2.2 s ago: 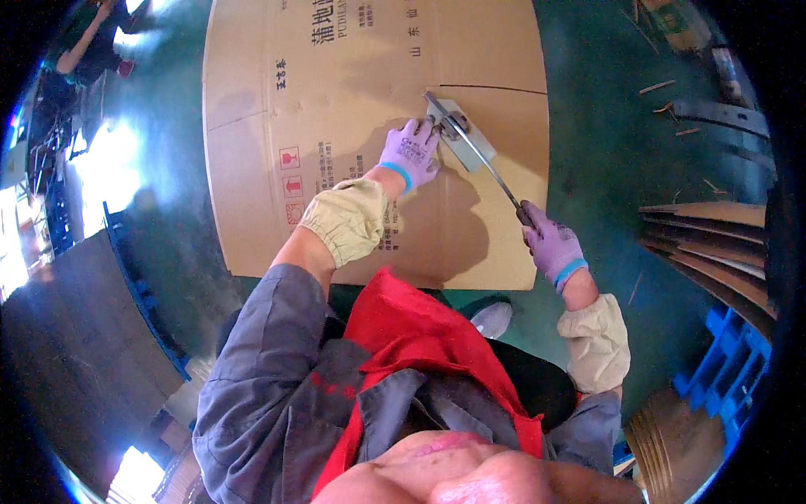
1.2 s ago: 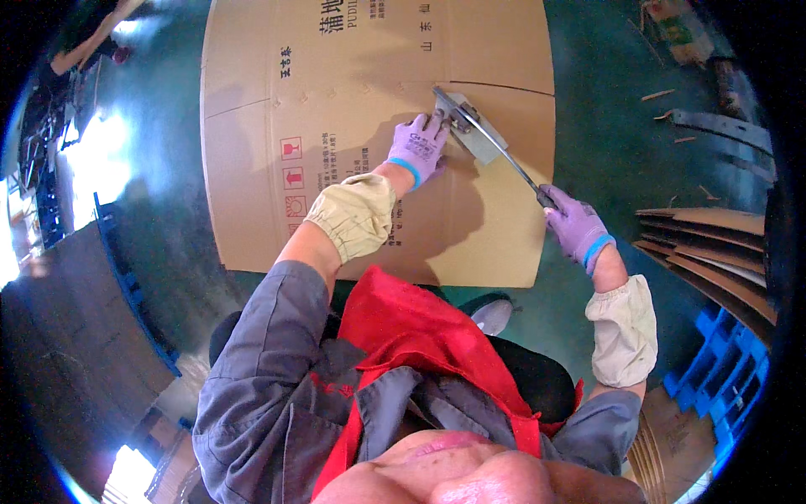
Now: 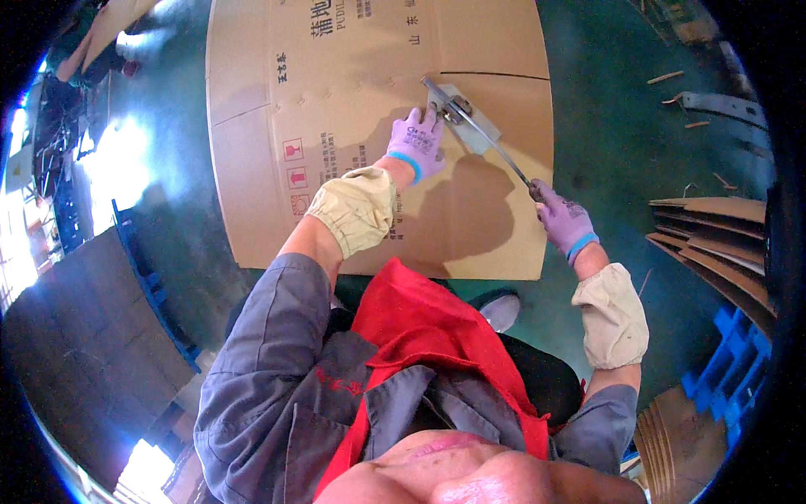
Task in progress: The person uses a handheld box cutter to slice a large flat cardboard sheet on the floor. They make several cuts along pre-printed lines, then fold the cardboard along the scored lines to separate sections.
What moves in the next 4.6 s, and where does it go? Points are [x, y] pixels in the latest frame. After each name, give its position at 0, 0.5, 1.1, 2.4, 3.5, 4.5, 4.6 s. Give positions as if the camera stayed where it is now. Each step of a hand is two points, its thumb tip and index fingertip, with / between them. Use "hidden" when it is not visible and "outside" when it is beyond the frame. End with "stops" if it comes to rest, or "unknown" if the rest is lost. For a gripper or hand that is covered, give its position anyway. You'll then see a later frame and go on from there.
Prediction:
long-handled metal cutter tool with flat base plate: [480, 132] [480, 131] [473, 127] [454, 117] stops
left hand: [440, 155]/[437, 120] [441, 154]/[435, 119] [438, 157]/[430, 120] [423, 148]/[414, 103] [423, 147]/[411, 110] stops
right hand: [540, 208]/[536, 184] [537, 208]/[534, 185] [533, 200]/[528, 175] [530, 193]/[521, 165] [516, 208]/[511, 179] [521, 203]/[516, 174] [523, 200]/[517, 172]

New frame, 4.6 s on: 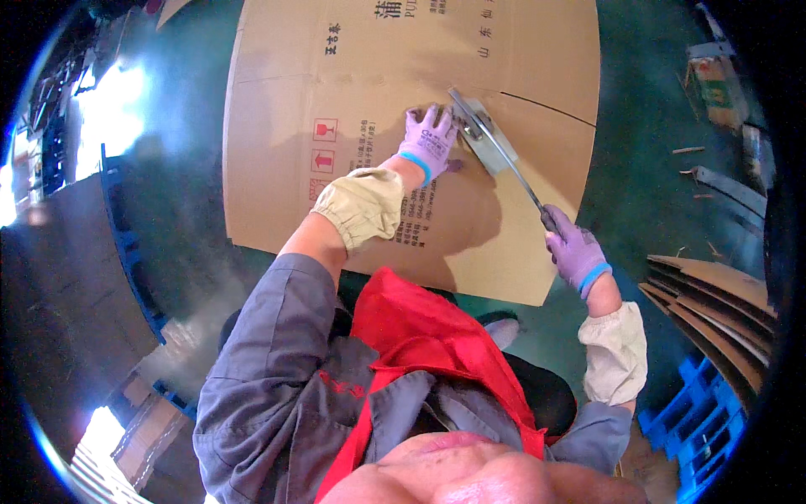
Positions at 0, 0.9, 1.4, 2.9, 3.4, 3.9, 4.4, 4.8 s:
long-handled metal cutter tool with flat base plate: [497, 147] [496, 147] [497, 147] [493, 148] [489, 148] [485, 156] [469, 145] [472, 143]
left hand: [455, 166]/[452, 122] [457, 167]/[449, 120] [457, 167]/[451, 120] [456, 161]/[449, 117] [456, 167]/[450, 122] [434, 162]/[435, 122] [422, 152]/[422, 107] [424, 158]/[426, 111]
right hand: [548, 240]/[547, 211] [541, 234]/[536, 213] [546, 233]/[539, 209] [537, 232]/[538, 205] [532, 232]/[533, 209] [534, 250]/[539, 214] [521, 233]/[524, 196] [530, 235]/[531, 196]

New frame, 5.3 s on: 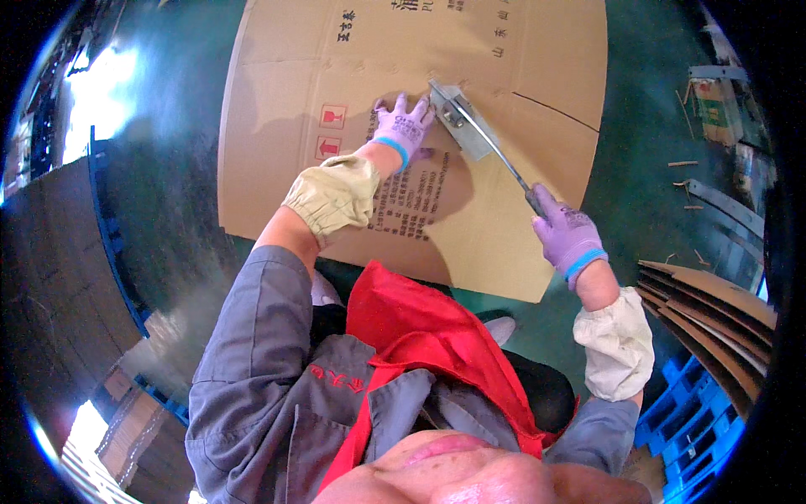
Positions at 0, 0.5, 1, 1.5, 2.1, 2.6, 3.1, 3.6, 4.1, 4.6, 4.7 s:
long-handled metal cutter tool with flat base plate: [485, 137] [474, 138] [479, 139] [482, 138] [473, 139] [476, 139] [478, 138] [469, 144] [464, 157] [436, 151] [431, 149]
left hand: [432, 156]/[430, 107] [428, 155]/[428, 113] [425, 155]/[428, 112] [430, 156]/[429, 108] [426, 155]/[426, 110] [427, 155]/[426, 110] [425, 154]/[426, 109] [424, 164]/[425, 115] [362, 185]/[355, 136] [376, 172]/[380, 127] [381, 164]/[389, 119]
right hand: [536, 224]/[538, 189] [516, 233]/[521, 201] [528, 226]/[531, 191] [532, 219]/[533, 191] [518, 225]/[521, 195] [520, 223]/[522, 193] [521, 224]/[523, 193] [511, 233]/[516, 202] [518, 253]/[521, 214] [497, 244]/[494, 201] [493, 242]/[490, 198]

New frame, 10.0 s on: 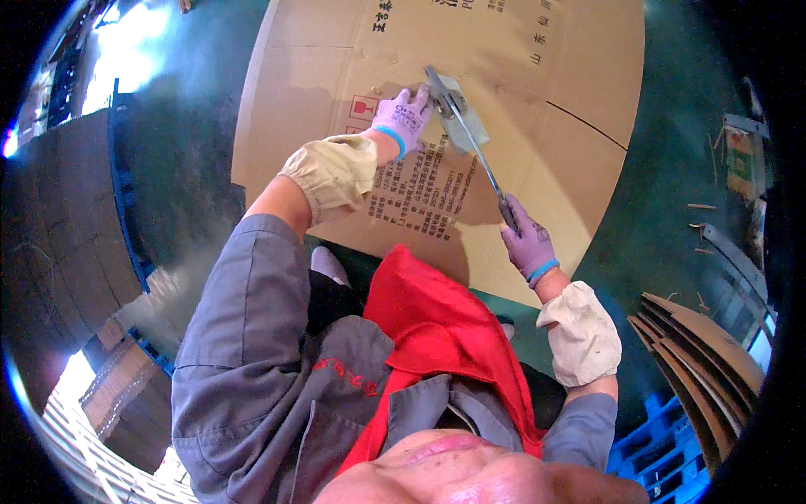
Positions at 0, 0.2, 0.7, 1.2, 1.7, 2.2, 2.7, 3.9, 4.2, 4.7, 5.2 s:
long-handled metal cutter tool with flat base plate: [467, 132] [470, 132] [466, 133] [465, 132] [437, 136] [435, 130] [434, 128] [434, 125] [437, 120] [439, 117] [434, 125]
left hand: [420, 147]/[429, 102] [420, 145]/[429, 101] [416, 145]/[426, 102] [417, 144]/[421, 100] [388, 139]/[395, 96] [389, 137]/[404, 94] [388, 130]/[402, 98] [393, 129]/[398, 96] [396, 124]/[401, 87] [400, 131]/[405, 87] [396, 130]/[401, 92]
right hand: [504, 229]/[510, 195] [505, 226]/[511, 193] [501, 225]/[507, 192] [502, 233]/[509, 197] [479, 235]/[485, 191] [478, 219]/[480, 176] [477, 220]/[479, 179] [472, 213]/[475, 174] [471, 216]/[477, 183] [482, 200]/[483, 163] [466, 208]/[472, 172]

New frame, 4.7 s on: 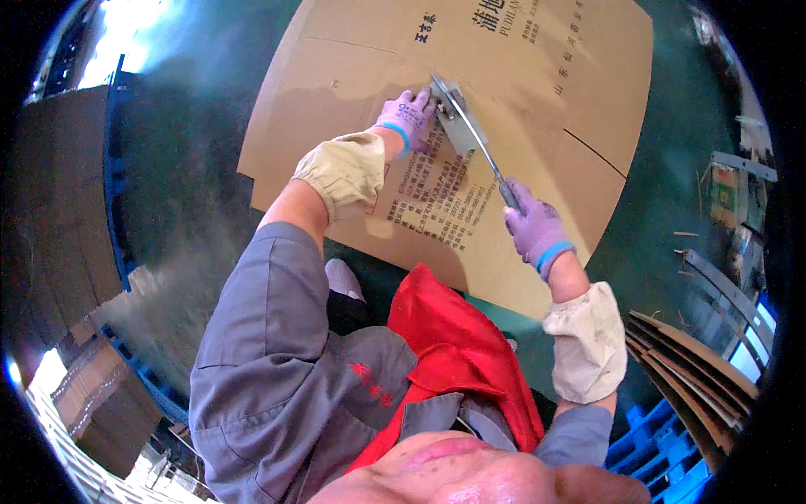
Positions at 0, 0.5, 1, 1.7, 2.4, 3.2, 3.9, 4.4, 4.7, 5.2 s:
long-handled metal cutter tool with flat base plate: [474, 134] [466, 140] [461, 141] [463, 137] [479, 144] [460, 141] stops
left hand: [422, 144]/[431, 101] [417, 142]/[426, 105] [416, 141]/[423, 107] [417, 134]/[425, 110] [311, 114]/[278, 96] [385, 140]/[389, 109] [412, 145]/[416, 106] stops
right hand: [508, 215]/[509, 181] [491, 222]/[497, 188] [484, 227]/[490, 194] [491, 225]/[496, 191] [515, 239]/[517, 207] [497, 219]/[498, 189] [496, 214]/[496, 188] [495, 220]/[496, 193] stops

